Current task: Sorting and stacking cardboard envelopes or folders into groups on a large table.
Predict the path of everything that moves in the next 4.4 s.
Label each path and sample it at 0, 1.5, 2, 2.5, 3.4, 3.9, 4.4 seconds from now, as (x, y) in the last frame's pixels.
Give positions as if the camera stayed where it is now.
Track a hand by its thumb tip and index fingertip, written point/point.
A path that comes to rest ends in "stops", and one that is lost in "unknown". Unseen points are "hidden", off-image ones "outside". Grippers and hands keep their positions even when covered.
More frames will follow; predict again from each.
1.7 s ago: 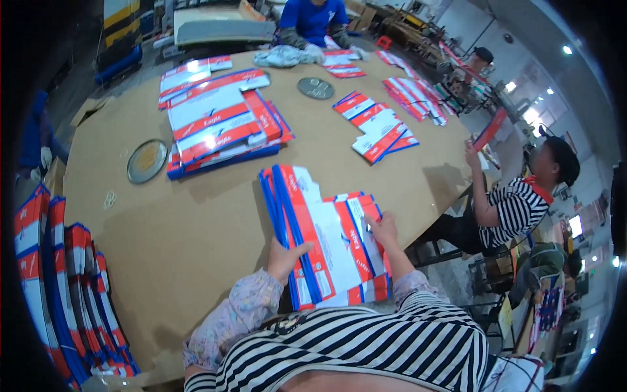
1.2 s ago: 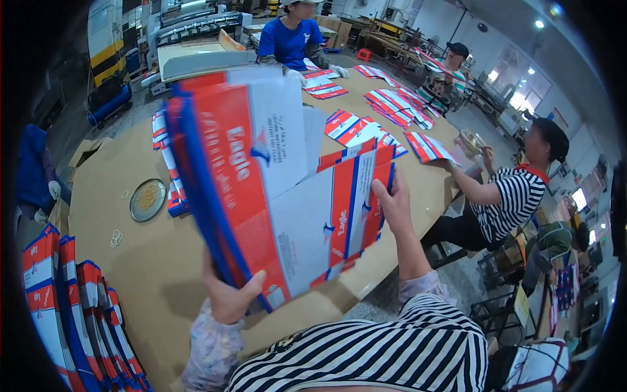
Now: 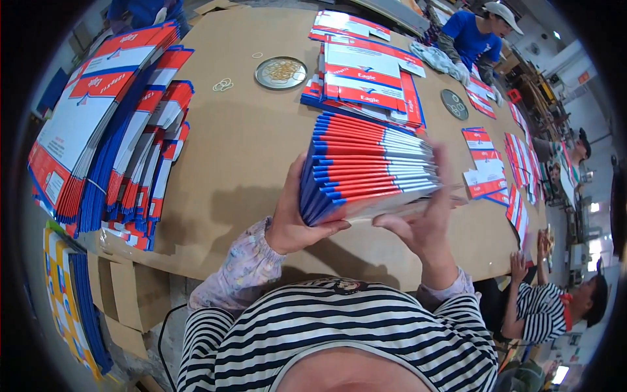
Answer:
stack of red, white and blue flat cartons: (367, 171) (364, 166) (364, 162) (359, 158) (356, 156) (351, 162) (355, 169)
left hand: (342, 230)/(313, 155) (341, 220)/(308, 158) (347, 216)/(308, 150) (350, 215)/(308, 148) (346, 207)/(311, 147) (349, 214)/(309, 150) (364, 204)/(338, 155)
right hand: (362, 221)/(411, 158) (339, 226)/(375, 197) (331, 225)/(361, 170) (330, 213)/(365, 173) (335, 200)/(356, 137) (331, 204)/(369, 158) (369, 196)/(368, 132)

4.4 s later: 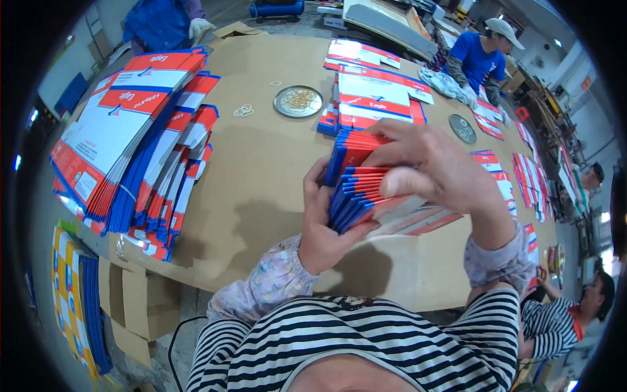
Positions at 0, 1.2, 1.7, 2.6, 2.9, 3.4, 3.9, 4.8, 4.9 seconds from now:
stack of red, white and blue flat cartons: (367, 194) (300, 236) (295, 240) (272, 247) (274, 245) (284, 233) (288, 232) (263, 197) (257, 191)
stack of red, white and blue flat cartons: (361, 149) (474, 221) (436, 237) (427, 231) stops
left hand: (375, 226)/(353, 182) (241, 193)/(248, 189) (245, 206)/(245, 206) (233, 221)/(231, 219) (235, 219)/(232, 217) (251, 213)/(245, 213) (254, 200)/(244, 209) (232, 190)/(214, 172) (227, 192)/(209, 171)
right hand: (378, 216)/(379, 161) (486, 163)/(470, 150) (409, 189)/(404, 183) (247, 120)/(247, 120) (249, 116)/(248, 117) (255, 115)/(258, 113) (264, 91)/(268, 92) (316, 301)/(316, 303) (320, 307)/(318, 308)

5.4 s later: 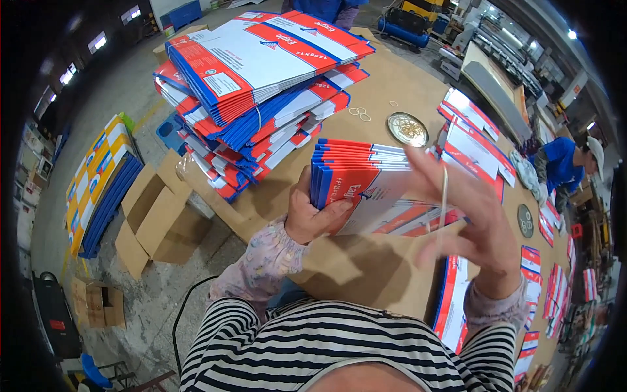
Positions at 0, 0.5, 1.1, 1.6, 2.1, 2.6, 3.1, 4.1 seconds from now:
stack of red, white and blue flat cartons: (372, 191) (359, 214) (349, 229) (345, 195) (383, 192) (394, 197) (387, 200) (344, 233)
pale rubber band: (444, 196) (353, 145) (323, 168) (339, 204) (394, 197) (385, 207) (355, 209) (346, 220)
left hand: (349, 201)/(332, 167) (363, 203)/(327, 143) (303, 149)/(308, 151) (351, 199)/(346, 168) (358, 193)/(355, 164) (385, 223)/(342, 162) (371, 232)/(349, 205) (352, 257)/(314, 228)
right hand: (407, 253)/(402, 158) (352, 181)/(348, 154) (355, 195)/(346, 159) (349, 199)/(356, 163) (418, 209)/(428, 176) (401, 210)/(423, 180) (393, 212)/(424, 183) (375, 231)/(396, 186)

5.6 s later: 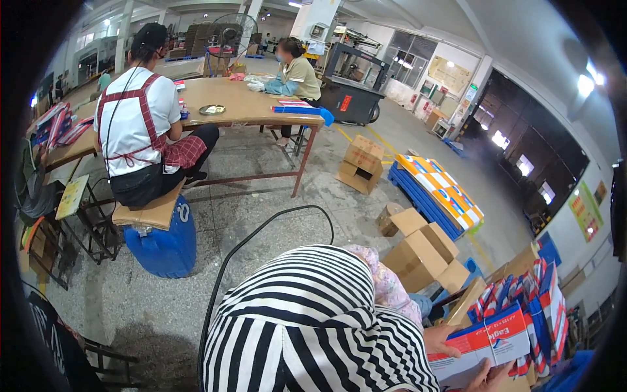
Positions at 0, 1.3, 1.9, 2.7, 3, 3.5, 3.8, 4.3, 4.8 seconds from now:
stack of red, white and blue flat cartons: (480, 351) (464, 360) (557, 226) (545, 300) (540, 290) (555, 321) stops
pale rubber band: (489, 343) (513, 320) hidden hidden hidden hidden hidden hidden hidden
left hand: (459, 357)/(465, 335) (452, 336)/(451, 333) (560, 191)/(557, 213) (571, 265)/(561, 268) (556, 254)/(555, 253) unknown
right hand: (489, 359)/(516, 357) outside (486, 389)/(506, 388) (563, 304)/(556, 301) (555, 303)/(544, 303) outside unknown

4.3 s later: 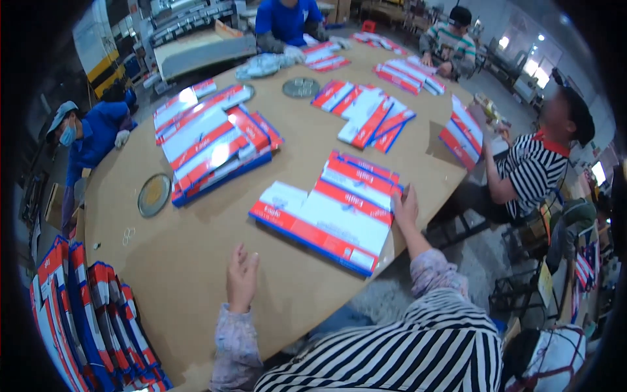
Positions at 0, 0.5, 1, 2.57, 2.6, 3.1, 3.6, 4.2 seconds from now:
stack of red, white and blue flat cartons: (335, 211) (338, 215) (337, 214) (336, 217) (336, 217) (335, 217) (335, 216) (343, 224)
left hand: (255, 258)/(241, 245) (264, 213)/(251, 208) (264, 208)/(256, 205) (274, 207)/(265, 204) stops
right hand: (394, 193)/(410, 184) (388, 187)/(400, 176) (385, 187)/(397, 175) (398, 186)/(404, 189) stops

